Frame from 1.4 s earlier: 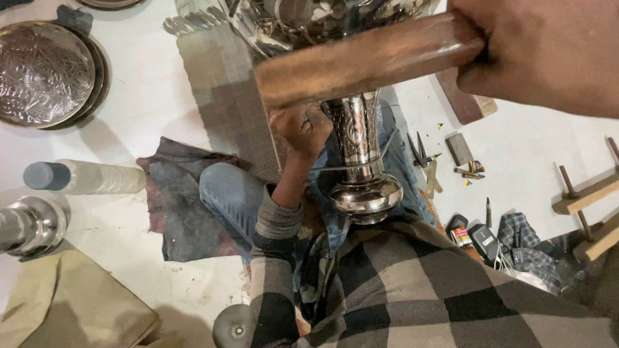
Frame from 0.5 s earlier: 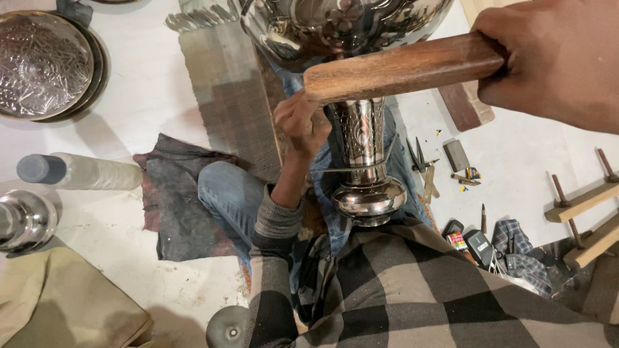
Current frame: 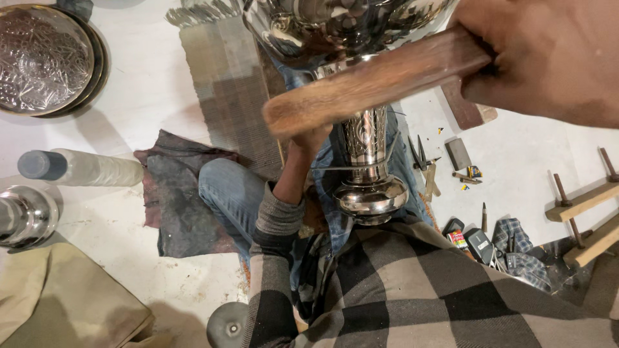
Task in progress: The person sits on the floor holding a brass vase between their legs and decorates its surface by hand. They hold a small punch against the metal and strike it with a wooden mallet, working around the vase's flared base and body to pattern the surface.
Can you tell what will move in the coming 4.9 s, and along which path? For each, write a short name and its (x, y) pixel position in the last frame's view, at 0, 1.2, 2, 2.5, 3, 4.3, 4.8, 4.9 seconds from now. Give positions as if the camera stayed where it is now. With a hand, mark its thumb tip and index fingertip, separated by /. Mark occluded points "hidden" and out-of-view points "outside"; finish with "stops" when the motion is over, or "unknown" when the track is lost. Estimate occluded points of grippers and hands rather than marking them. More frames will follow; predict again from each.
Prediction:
wooden mallet stick: (392, 77) (378, 70) (385, 22) (441, 3) outside (423, 133) (493, 106) (440, 101)
small metal punch: hidden hidden (271, 88) (309, 175) (335, 186) (442, 83) (438, 80) (423, 70)
large shiny engraved metal vase: (354, 53) (354, 53) (354, 53) (360, 62) (364, 68) (346, 62) stops
left hand: (329, 83)/(331, 81) (321, 77)/(325, 88) (290, 92)/(282, 84) (323, 178)/(308, 170) (354, 195)/(335, 180) (402, 76)/(437, 72) (402, 77)/(443, 69) (391, 75)/(440, 65)
right hand: (470, 82)/(471, 55) (459, 73)/(459, 51) (455, 43)/(465, 17) unknown

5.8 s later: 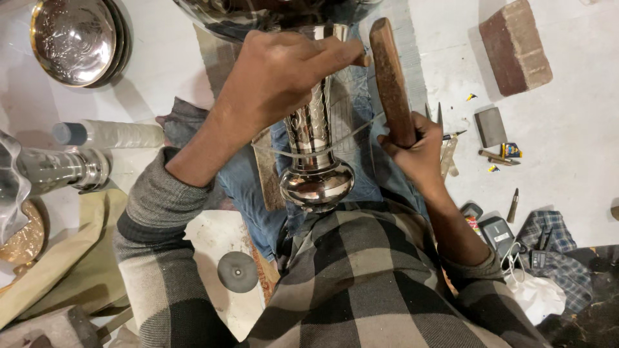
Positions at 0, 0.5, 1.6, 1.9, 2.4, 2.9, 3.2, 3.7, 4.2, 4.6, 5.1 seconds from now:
wooden mallet stick: (395, 95) (417, 76) (411, 82) (410, 82) (398, 62) (350, 51) (398, 74) (400, 92) (346, 28) (378, 63) (389, 84)
small metal punch: (360, 59) (347, 67) (336, 52) (347, 70) (338, 67) (330, 63) (325, 62) (318, 62) (312, 62) (311, 68) (310, 76)
left hand: (325, 57)/(356, 42) (312, 61)/(336, 53) (293, 54)/(329, 45) (327, 56)/(345, 50) (294, 64)/(320, 63) (298, 81)/(314, 63) (297, 55)/(321, 47) (309, 64)/(312, 68) (285, 78)/(299, 57) (294, 69)/(312, 61) (284, 64)/(302, 62)
right hand: (381, 138)/(391, 132) (426, 105)/(443, 101) (395, 128)/(404, 124) (394, 124)/(405, 121) (422, 101)/(444, 77) (409, 88)/(424, 68) (398, 111)/(416, 110) (423, 118)/(439, 105) (394, 69)/(407, 44) (391, 97)/(410, 71) (378, 127)/(396, 127)

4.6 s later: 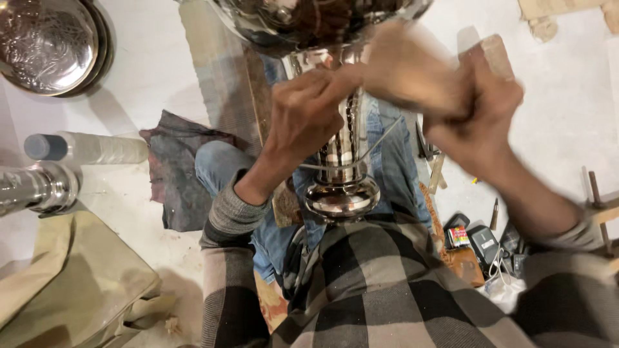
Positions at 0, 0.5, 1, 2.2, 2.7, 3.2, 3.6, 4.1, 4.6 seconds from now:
wooden mallet stick: (424, 79) (412, 101) (428, 96) (434, 75) (462, 109) (370, 67) (387, 67) (405, 87) (371, 75)
small metal punch: (355, 82) (355, 89) hidden (350, 81) (359, 95) hidden hidden hidden hidden
left hand: (329, 83)/(352, 75) (326, 77)/(351, 76) (331, 81)/(345, 83) (325, 68)/(346, 66) (342, 82)/(355, 79) (309, 92)/(321, 78) (308, 90)/(315, 82) (329, 91)/(321, 85) (308, 95)/(311, 92)
right hand: (434, 111)/(457, 87) (399, 141)/(418, 141) (453, 111)/(464, 94) (434, 120)/(449, 119) (455, 104)/(474, 89) (443, 96)/(458, 61) (444, 96)/(452, 70) (432, 112)/(453, 73) (451, 95)/(455, 52)

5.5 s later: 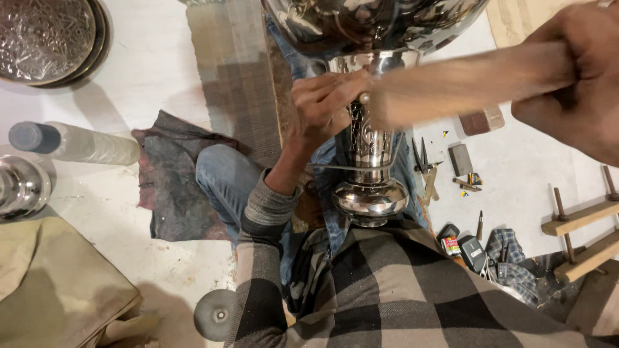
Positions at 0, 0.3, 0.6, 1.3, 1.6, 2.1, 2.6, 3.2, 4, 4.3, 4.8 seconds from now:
wooden mallet stick: (484, 79) (446, 64) (438, 66) (501, 21) (509, 16) (479, 38) (453, 180) (479, 147) (506, 93) (446, 100) (457, 124)
small metal punch: (363, 98) (330, 121) (302, 141) (247, 179) (269, 178) (372, 98) (459, 62) (461, 95) (448, 78) (453, 83) (461, 91)
large shiny engraved metal vase: (372, 61) (372, 61) (372, 61) (383, 63) (390, 59) (386, 61) (387, 53) stops
left hand: (355, 76)/(372, 74) (344, 86)/(350, 77) (347, 97)/(347, 93) (253, 171)/(234, 163) (276, 179)/(257, 167) (378, 101)/(383, 82) (420, 59)/(468, 53) (440, 77)/(468, 83) (400, 73)/(447, 69) (417, 65)/(449, 67) (436, 78)/(460, 82)
right hand: (521, 97)/(532, 59) (516, 82)/(527, 53) (511, 85)/(518, 53) outside outside outside (395, 165)/(408, 161) (426, 162)/(434, 166) (488, 118)/(502, 117) (457, 137)/(474, 135) (448, 152)/(467, 149)

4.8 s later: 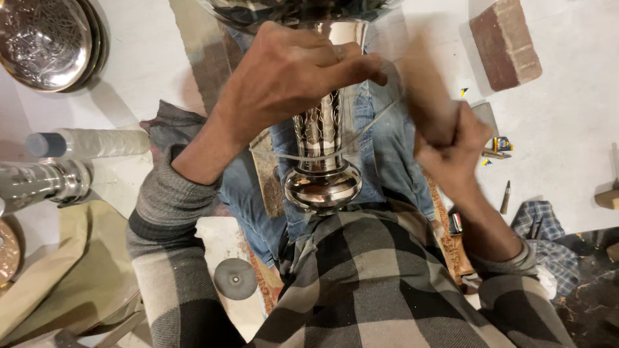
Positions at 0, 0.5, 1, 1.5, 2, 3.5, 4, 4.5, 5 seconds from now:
wooden mallet stick: (430, 97) (445, 49) (405, 63) (433, 87) (358, 40) (345, 36) (411, 47) (369, 51) (326, 48)
small metal punch: (375, 76) (356, 57) hidden hidden hidden hidden (343, 72) hidden hidden
left hand: (345, 64)/(369, 67) (312, 57)/(343, 51) (319, 54)/(342, 31) (334, 55)/(355, 56) (309, 76)/(326, 53) (304, 70)/(320, 62) (321, 62)/(331, 63) (301, 72)/(308, 64) (305, 61)/(312, 57)
right hand: (421, 130)/(443, 126) (445, 95)/(472, 79) (428, 120)/(446, 116) (444, 116)/(466, 108) (436, 83)/(455, 61) (392, 91)/(416, 66) (442, 103)/(458, 80) (424, 92)/(442, 53) (413, 82)/(417, 47)

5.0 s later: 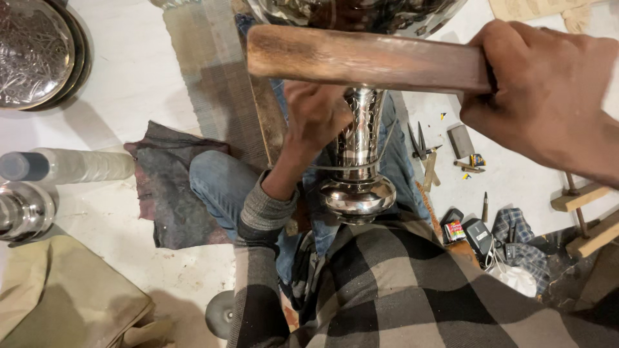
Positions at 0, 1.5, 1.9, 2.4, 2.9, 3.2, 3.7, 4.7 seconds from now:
wooden mallet stick: (387, 61) (372, 59) (417, 52) (380, 52) (354, 52) (360, 26) outside (450, 16)
small metal punch: hidden hidden hidden hidden hidden (306, 65) (320, 164) (355, 174)
large shiny engraved metal vase: (362, 97) (362, 97) (362, 97) (362, 97) (362, 97) (362, 97) (360, 56) (349, 71)
left hand: (348, 76)/(357, 72) (339, 87)/(341, 92) (340, 75)/(356, 71) (336, 79)/(333, 82) (328, 84)/(335, 81) (300, 66)/(307, 55) (334, 169)/(323, 155) (366, 177)/(367, 163)
right hand: (469, 90)/(483, 59) (460, 100)/(481, 49) (487, 94)/(493, 56) (477, 84)/(483, 40) (452, 80)/(453, 30) (444, 76)/(462, 32) outside outside

